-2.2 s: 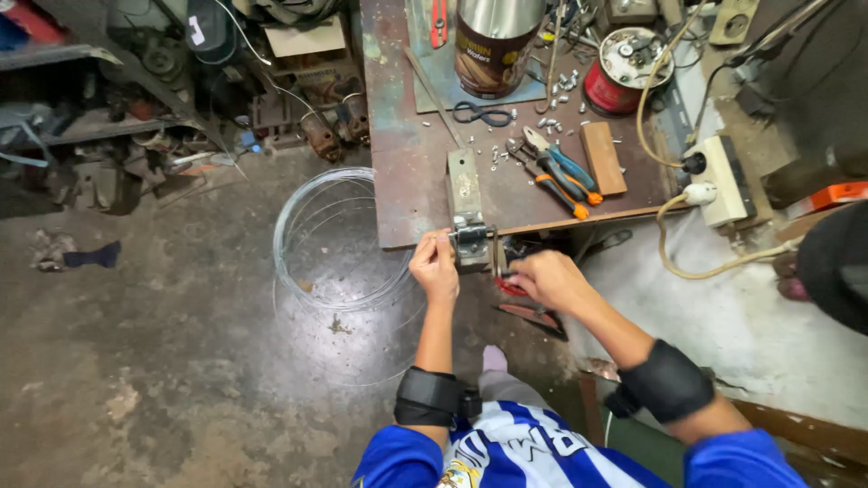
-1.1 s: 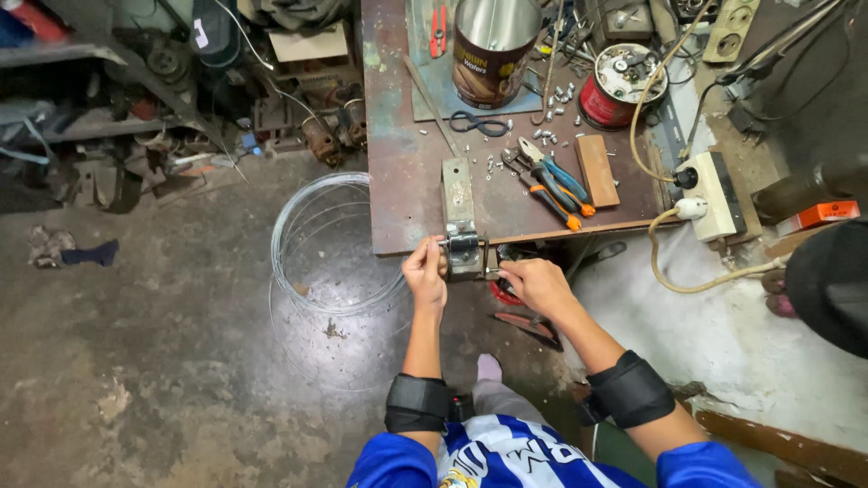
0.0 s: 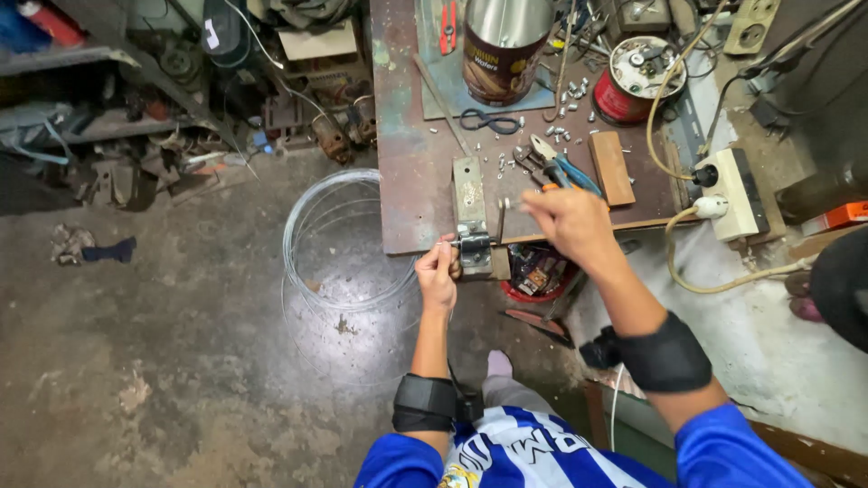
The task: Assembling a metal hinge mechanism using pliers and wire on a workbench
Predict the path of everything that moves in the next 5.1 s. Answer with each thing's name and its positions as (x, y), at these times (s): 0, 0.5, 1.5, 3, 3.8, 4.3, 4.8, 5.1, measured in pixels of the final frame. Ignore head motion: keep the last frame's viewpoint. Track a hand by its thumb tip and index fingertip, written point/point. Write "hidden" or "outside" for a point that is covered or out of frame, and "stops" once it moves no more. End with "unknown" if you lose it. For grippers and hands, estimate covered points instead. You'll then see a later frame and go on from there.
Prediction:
metal hand crank with winding shaft: (500, 222) (498, 264) (489, 262) (484, 227) (487, 246) (490, 229) (490, 269) (487, 227)
right hand: (524, 210)/(526, 201) (508, 273)/(512, 269) (506, 284)/(509, 280) (501, 212)/(504, 210) (501, 239)/(511, 243) (519, 215)/(520, 210) (521, 297)/(520, 290) (517, 217)/(524, 215)

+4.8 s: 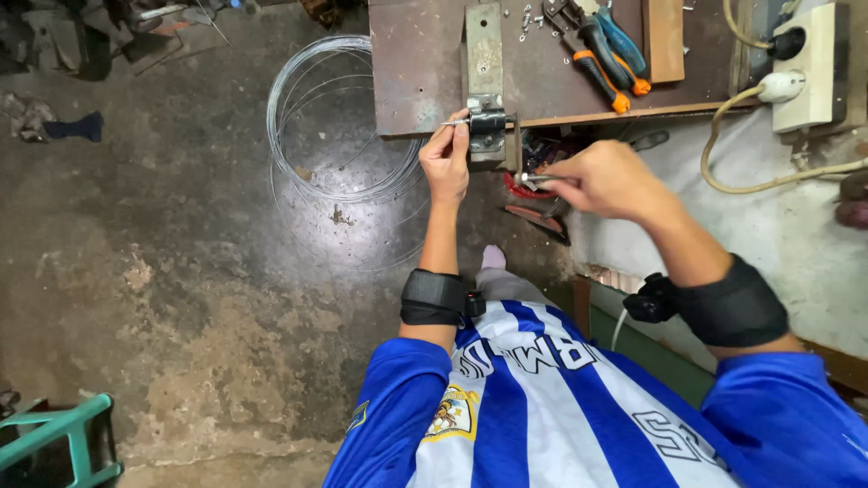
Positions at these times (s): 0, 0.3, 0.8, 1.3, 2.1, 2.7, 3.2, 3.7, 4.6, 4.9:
metal hand crank with winding shaft: (518, 149) (522, 92) (513, 154) (512, 100) (526, 101) (513, 154) (520, 99) (518, 162) (522, 147) (514, 100)
left hand: (463, 127)/(468, 122) (463, 129)/(466, 121) (460, 132)/(461, 118) (464, 135)/(468, 129) (468, 138)/(473, 140) (465, 136)/(471, 135) (466, 142)/(469, 146) stops
right hand: (552, 185)/(552, 176) (563, 79)/(573, 75) (545, 188)/(553, 185) (536, 76)/(540, 66) (572, 86)/(572, 79) (541, 184)/(538, 182) (557, 69)/(559, 66) (549, 201)/(548, 195) (565, 170)/(559, 156) (552, 78)/(547, 72)

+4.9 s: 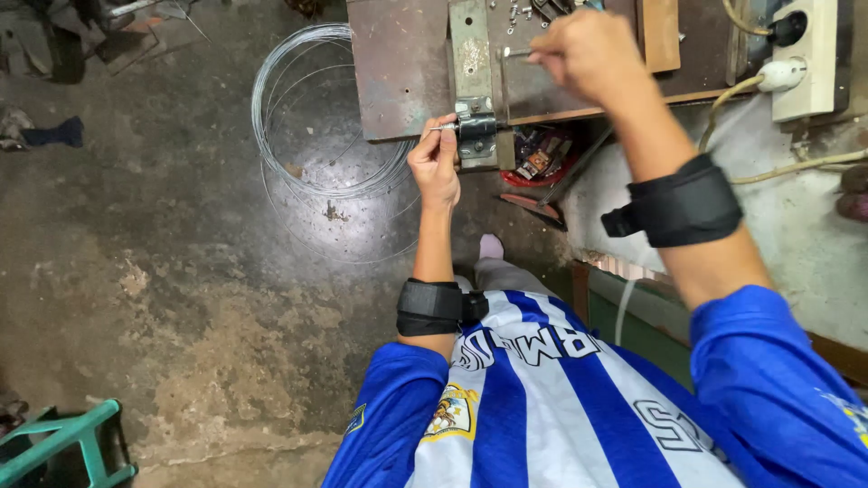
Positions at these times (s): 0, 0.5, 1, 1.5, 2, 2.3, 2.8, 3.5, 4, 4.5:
metal hand crank with winding shaft: (505, 88) (513, 134) (501, 110) (518, 122) (502, 133) (504, 139) (505, 142) (498, 149) (499, 154) (504, 129)
left hand: (453, 129)/(460, 134) (450, 125)/(459, 126) (449, 124)/(459, 125) (450, 123)/(459, 128) (448, 123)/(455, 128) (450, 131)/(455, 119) (453, 133)/(447, 127) (439, 142)/(439, 138) (446, 147)/(442, 134) (446, 147)/(434, 154)
right hand: (545, 63)/(538, 56) (561, 163)/(560, 152) (527, 101)/(531, 98) (573, 126)/(562, 126) (534, 141)/(545, 138) (530, 173)/(533, 168) (529, 172)/(529, 165) (527, 171)/(526, 168) (526, 185)/(529, 182) (553, 133)/(549, 118)

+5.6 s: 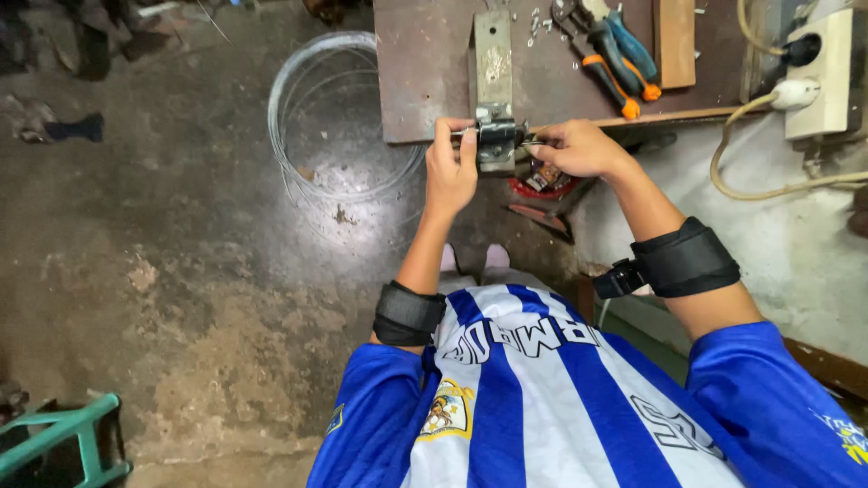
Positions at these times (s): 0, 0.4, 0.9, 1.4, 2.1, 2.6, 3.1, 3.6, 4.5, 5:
metal hand crank with winding shaft: (525, 138) (535, 99) (519, 155) (527, 135) (522, 91) (521, 97) (518, 87) (527, 162) (541, 169) (538, 92)
right hand: (533, 152)/(535, 149) (595, 72)/(574, 85) (520, 177)/(520, 154) (522, 156)/(521, 146) (539, 90)/(524, 73) (530, 92)/(519, 88) (527, 86)/(532, 57) (533, 202)/(556, 195) (546, 217)/(570, 210) (547, 105)/(546, 69)

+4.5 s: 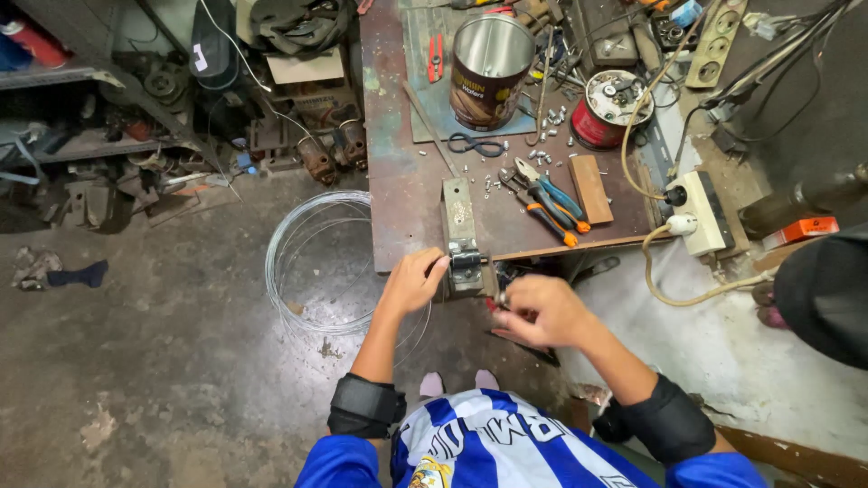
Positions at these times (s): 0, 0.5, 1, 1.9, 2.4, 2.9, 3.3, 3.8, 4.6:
metal hand crank with winding shaft: (494, 282) (484, 229) (485, 274) (482, 276) (492, 249) (489, 266) (494, 247) (496, 272) (492, 277)
right hand: (503, 320)/(521, 314) (492, 238)/(487, 213) (495, 312)/(490, 290) (490, 293)/(490, 283) (507, 244)/(492, 237) (498, 265)/(484, 275) (539, 217)/(531, 232) (514, 259)/(509, 281) (504, 276)/(509, 295)

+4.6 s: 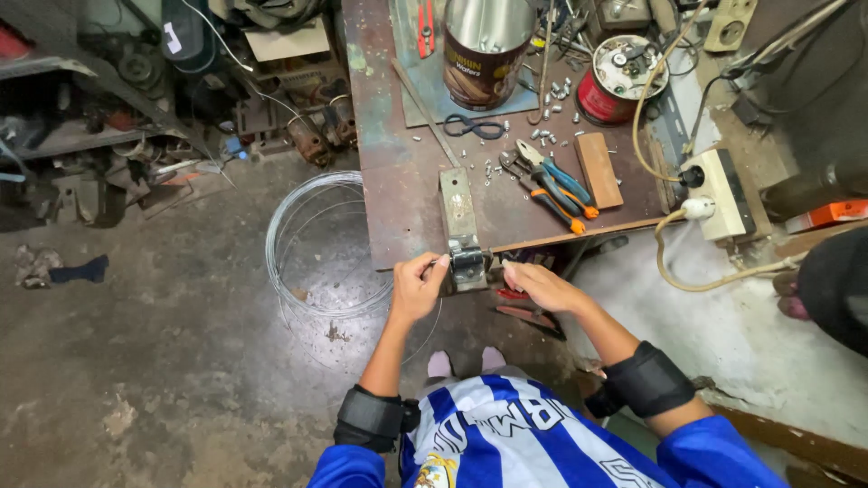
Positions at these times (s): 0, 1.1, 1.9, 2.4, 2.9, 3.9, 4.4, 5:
metal hand crank with winding shaft: (495, 264) (489, 226) (483, 265) stops
silver wire with a small wound end: (442, 260) (351, 268) (424, 250) (429, 242) (430, 238) (426, 216) (437, 199) (437, 189)
orange and black cutting pliers: (541, 195) (541, 195) (541, 195) (544, 200) (543, 206) (518, 216) (504, 258) (476, 292)
left hand: (445, 257)/(441, 264) (346, 266)/(356, 277) (424, 262)/(436, 238) (426, 256)/(428, 245) (423, 245)/(425, 227) (424, 227)/(428, 213) (429, 210)/(437, 194) (423, 199)/(430, 178)
right hand: (508, 265)/(512, 283) (496, 222)/(492, 232) (552, 214)/(550, 194) (535, 211)/(559, 186) (536, 205)/(565, 174) (535, 214)/(532, 214) (507, 248)/(533, 239) (484, 274)/(499, 280)

